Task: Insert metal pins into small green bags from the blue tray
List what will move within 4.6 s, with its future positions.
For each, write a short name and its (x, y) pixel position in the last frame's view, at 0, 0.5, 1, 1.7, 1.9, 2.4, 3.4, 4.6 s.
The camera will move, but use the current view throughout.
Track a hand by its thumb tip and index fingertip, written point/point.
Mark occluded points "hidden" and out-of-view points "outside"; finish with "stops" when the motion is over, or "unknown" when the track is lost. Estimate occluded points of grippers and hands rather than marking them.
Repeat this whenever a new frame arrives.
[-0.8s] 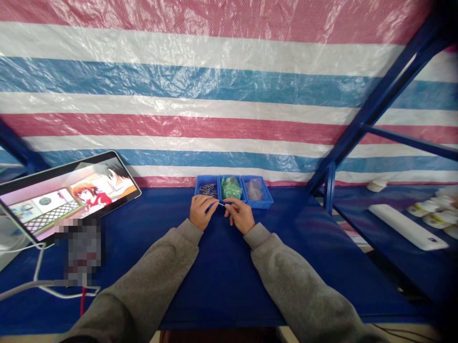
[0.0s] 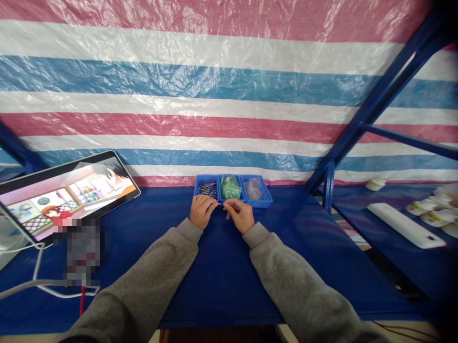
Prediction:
left hand: (217, 204)/(217, 205) (219, 206)/(218, 207) (219, 207)/(219, 207) (217, 206)/(217, 205) (217, 206)/(218, 206) (216, 206)/(220, 198) (215, 205)/(219, 202) (208, 201)/(210, 201)
right hand: (225, 205)/(224, 205) (226, 205)/(225, 210) (224, 207)/(225, 213) (226, 206)/(227, 215) (226, 205)/(227, 215) (227, 205)/(228, 214) (224, 208)/(222, 205) (226, 205)/(223, 206)

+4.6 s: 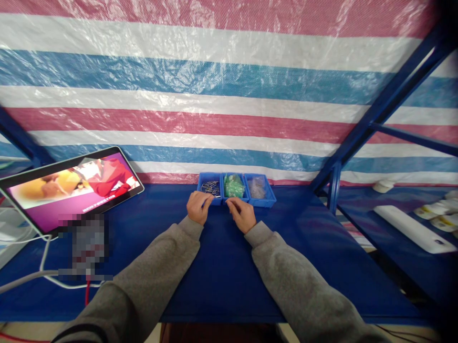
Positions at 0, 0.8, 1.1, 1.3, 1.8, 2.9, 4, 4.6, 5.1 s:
metal pin: hidden hidden (230, 213) (225, 209) (224, 203) stops
left hand: (212, 198)/(213, 198) (217, 202)/(222, 201) (219, 203)/(224, 201) (222, 204)/(225, 201) (221, 203)/(222, 203) (218, 205)/(220, 207) (221, 205)/(222, 200) (222, 205)/(223, 201) (221, 204)/(221, 204)
right hand: (230, 203)/(226, 204) (242, 210)/(242, 208) (233, 213)/(234, 212) (229, 209)/(229, 208) (229, 205)/(227, 204) (231, 204)/(232, 214) (231, 204)/(226, 200) (230, 204)/(228, 207) (229, 205)/(226, 206)

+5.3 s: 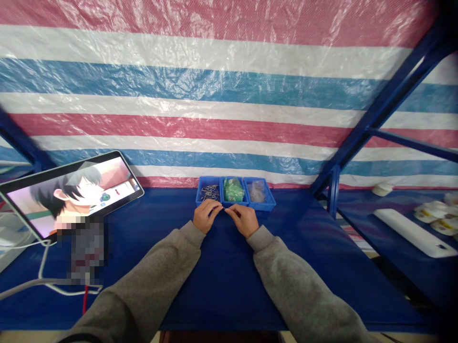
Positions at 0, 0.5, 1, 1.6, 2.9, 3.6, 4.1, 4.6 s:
left hand: (221, 209)/(222, 208) (217, 207)/(220, 207) (219, 208)/(221, 209) (219, 208)/(224, 204) (214, 201)/(218, 198) (216, 203)/(220, 203) (217, 203)/(220, 200) (221, 206)/(222, 204)
right hand: (227, 210)/(228, 214) (228, 209)/(231, 216) (229, 208)/(231, 216) (231, 207)/(231, 213) (241, 203)/(242, 209) (248, 216)/(250, 214) (231, 214)/(230, 214) (230, 207)/(229, 206)

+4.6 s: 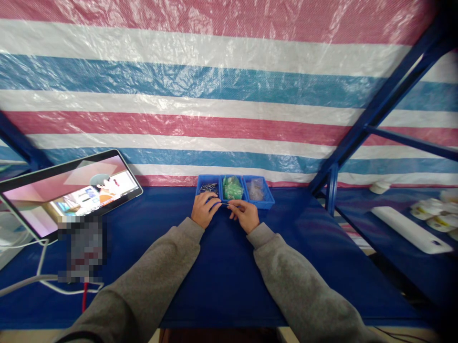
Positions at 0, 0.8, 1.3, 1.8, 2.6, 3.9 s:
right hand: (229, 205)/(228, 204) (231, 204)/(230, 205) (230, 205)/(228, 208) (227, 208)/(225, 214) (231, 205)/(228, 214) (225, 211)/(223, 212)

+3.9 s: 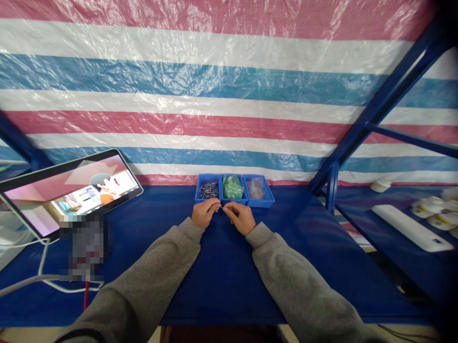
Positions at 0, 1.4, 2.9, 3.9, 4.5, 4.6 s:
left hand: (218, 205)/(221, 203) (223, 210)/(225, 210) (215, 199)/(218, 190) (240, 200)/(240, 183) (239, 187)/(242, 177) (240, 182)/(242, 174)
right hand: (225, 210)/(223, 211) (231, 205)/(233, 224) (227, 207)/(232, 220) unknown

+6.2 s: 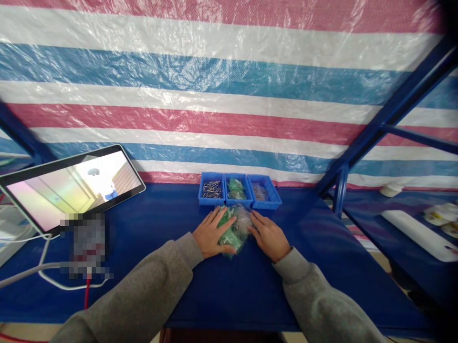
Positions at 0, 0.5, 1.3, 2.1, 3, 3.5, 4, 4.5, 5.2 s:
bunch of small green bags: (230, 234) (230, 224) (231, 226) (223, 244) (223, 244) (223, 244) (223, 244) (221, 252) (235, 235)
bunch of small clear bags: (243, 220) (244, 218) (245, 220) (247, 223) (247, 223) (247, 223) (240, 224) (242, 226) (251, 226)
bunch of small green bags: (236, 189) (236, 189) (236, 189) (239, 192) (242, 176) (222, 220) (218, 223) (220, 224) (230, 218)
bunch of small clear bags: (260, 191) (260, 191) (260, 191) (261, 194) (262, 192) (245, 212) (238, 215) (240, 217) (251, 216)
left hand: (234, 253)/(236, 217) (227, 229)/(235, 212) (230, 229)/(230, 207) (238, 200)/(246, 186) (243, 183)/(248, 175) (226, 224)/(227, 210) (216, 221)/(213, 200) (221, 257)/(223, 218) (240, 247)/(233, 213)
right hand: (251, 227)/(247, 214) (248, 222)/(248, 207) (256, 215)/(255, 205) (262, 200)/(250, 191) (260, 194)/(257, 194) (244, 208)/(243, 205) (249, 231)/(245, 212) (245, 243)/(247, 214) (249, 246)/(249, 214)

